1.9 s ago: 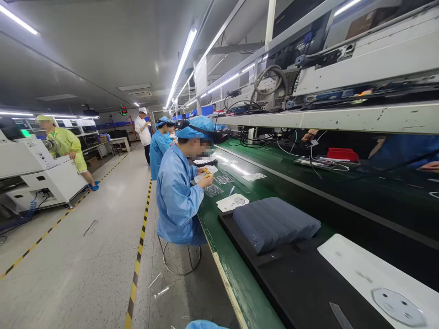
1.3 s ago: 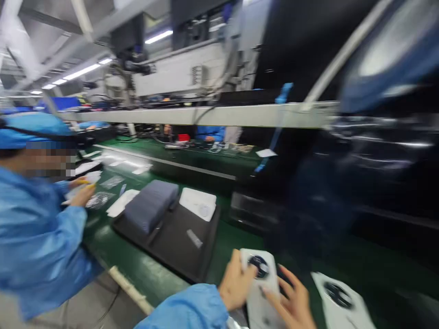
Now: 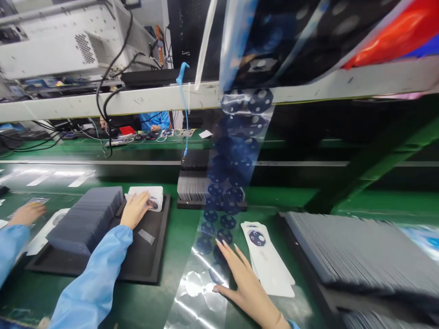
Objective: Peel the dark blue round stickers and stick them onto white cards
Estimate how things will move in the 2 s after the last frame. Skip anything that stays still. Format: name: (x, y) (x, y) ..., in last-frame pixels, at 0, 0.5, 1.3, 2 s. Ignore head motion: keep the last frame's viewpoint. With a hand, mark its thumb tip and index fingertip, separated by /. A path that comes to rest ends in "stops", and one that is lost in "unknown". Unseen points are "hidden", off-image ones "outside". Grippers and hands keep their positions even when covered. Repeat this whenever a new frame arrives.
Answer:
white card: (145, 198) (170, 233) (206, 262) (213, 266)
clear film strip of dark blue stickers: (223, 206) (229, 197) (221, 187) (221, 187)
left hand: (149, 205)/(150, 195) (166, 219)/(165, 217) (198, 240)/(196, 242) (204, 247)/(203, 243)
right hand: (215, 284)/(220, 244) (221, 264)/(216, 255) (212, 237)/(217, 240) (209, 240)/(215, 248)

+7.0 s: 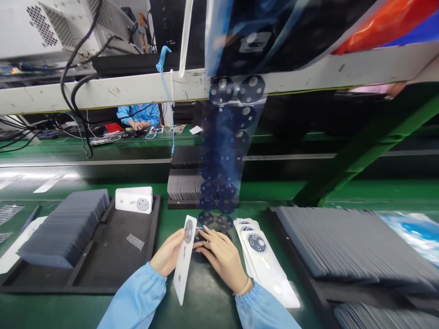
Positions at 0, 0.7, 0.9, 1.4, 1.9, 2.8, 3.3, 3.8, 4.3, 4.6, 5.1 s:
white card: (185, 260) (185, 252) (187, 250) (204, 263) (203, 264) (204, 265) (205, 267) (210, 274) (203, 269) (209, 269) (218, 278)
dark blue round sticker: (200, 239) (205, 248) (211, 242) (205, 242) (205, 242) (205, 243) (205, 243) (208, 249) (201, 242) (206, 244) (212, 249)
left hand: (187, 229)/(193, 230) (182, 227)/(183, 235) (185, 229)/(183, 236) (204, 247)/(201, 236) (204, 248)/(201, 235) (204, 249)/(202, 236) (204, 246)/(202, 238) (208, 250)/(202, 245) (201, 245)/(195, 241) (201, 247)/(199, 244) (210, 258)/(205, 249)
right hand: (202, 247)/(202, 245) (205, 243)/(211, 249) (215, 234)/(218, 241) (209, 239)/(215, 243) (209, 239)/(216, 244) (209, 239)/(215, 243) (208, 240)/(215, 246) (204, 241)/(209, 235) (206, 248)/(201, 235) (202, 245)/(204, 238) (206, 241)/(208, 241)

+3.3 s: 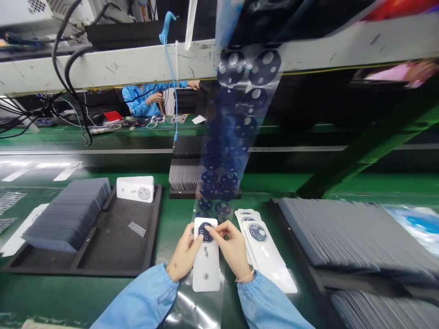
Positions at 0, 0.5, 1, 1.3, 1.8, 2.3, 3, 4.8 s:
white card: (206, 254) (210, 260) (204, 255) (209, 255) (218, 262) (214, 255) (276, 258) (276, 258)
white card: (135, 188) (135, 188) (135, 188) (135, 188) (135, 188) (135, 188) (134, 191) (191, 255)
dark blue round sticker: (206, 231) (208, 237) (201, 230) (206, 231) (211, 235) (207, 227) (261, 232) (261, 232)
clear film strip of dark blue stickers: (221, 174) (221, 174) (221, 174) (221, 174) (221, 174) (221, 174) (221, 174) (212, 183)
left hand: (205, 234)/(203, 227) (209, 238)/(202, 233) (202, 233)/(196, 230) (202, 235)/(200, 232) (211, 246)/(206, 237) (209, 241)/(203, 232) (146, 201)/(142, 181) (192, 240)/(199, 238)
right hand: (209, 228)/(215, 234) (205, 229)/(210, 224) (207, 236)/(202, 224) (204, 233)/(205, 226) (207, 229)/(209, 230) (213, 236)/(210, 225) (228, 239)/(230, 217) (214, 249)/(208, 241)

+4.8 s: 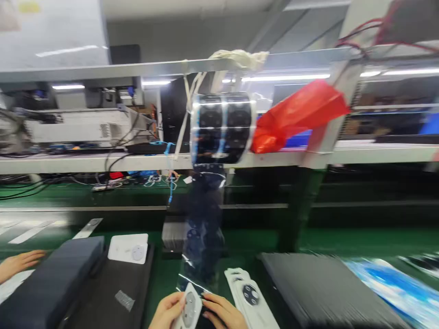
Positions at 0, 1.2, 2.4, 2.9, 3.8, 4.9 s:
white card: (187, 315) (199, 318) (204, 326) (204, 328) (203, 324) outside
dark blue round sticker: hidden (201, 297) (200, 296) (200, 298) (198, 294) outside
clear film strip of dark blue stickers: (204, 238) (211, 231) (211, 231) (211, 231) (211, 231) (206, 237)
left hand: (188, 298)/(195, 300) (189, 292)/(188, 290) (195, 297)/(196, 290) (199, 300)/(195, 298) (198, 299)/(192, 294) outside/(213, 313)
right hand: (210, 314)/(204, 303) (202, 296)/(208, 299) (203, 297)/(208, 300) (205, 298)/(214, 285) (201, 301)/(203, 279) outside/(233, 322)

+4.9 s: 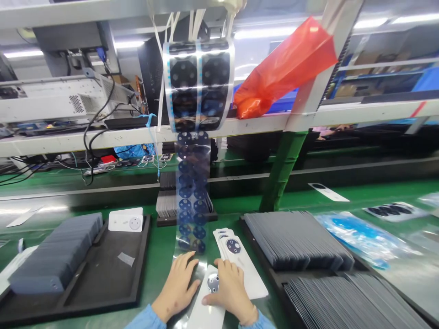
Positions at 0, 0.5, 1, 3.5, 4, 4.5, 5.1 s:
white card: (209, 304) (249, 279) (230, 255) stops
dark blue round sticker: (214, 282) (244, 256) (240, 257) stops
clear film strip of dark blue stickers: (192, 206) (191, 219) (184, 224) hidden (181, 208) (181, 208) (187, 198)
left hand: (196, 282)/(198, 262) outside/(206, 321) outside unknown
right hand: (207, 303)/(215, 267) (242, 247)/(233, 242) (194, 289)/(191, 289) unknown

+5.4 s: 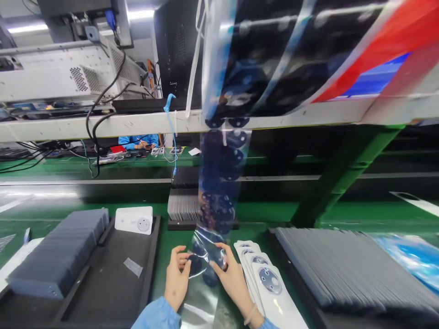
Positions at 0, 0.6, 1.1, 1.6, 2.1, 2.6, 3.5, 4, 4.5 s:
dark blue round sticker: hidden hidden hidden (199, 265) (200, 273) (185, 291) (189, 285) stops
left hand: (189, 258)/(184, 248) (186, 264)/(187, 253) (189, 262)/(192, 259) (190, 275)/(188, 248) (188, 275)/(193, 253) (178, 265)/(187, 251) (137, 238)/(138, 212) (135, 235)/(133, 215) (133, 227)/(133, 218)
right hand: (214, 259)/(217, 244) (222, 254)/(226, 251) (224, 254)/(227, 247) (198, 272)/(200, 248) (200, 272)/(201, 270) (192, 294)/(192, 297) (192, 283)/(199, 283) stops

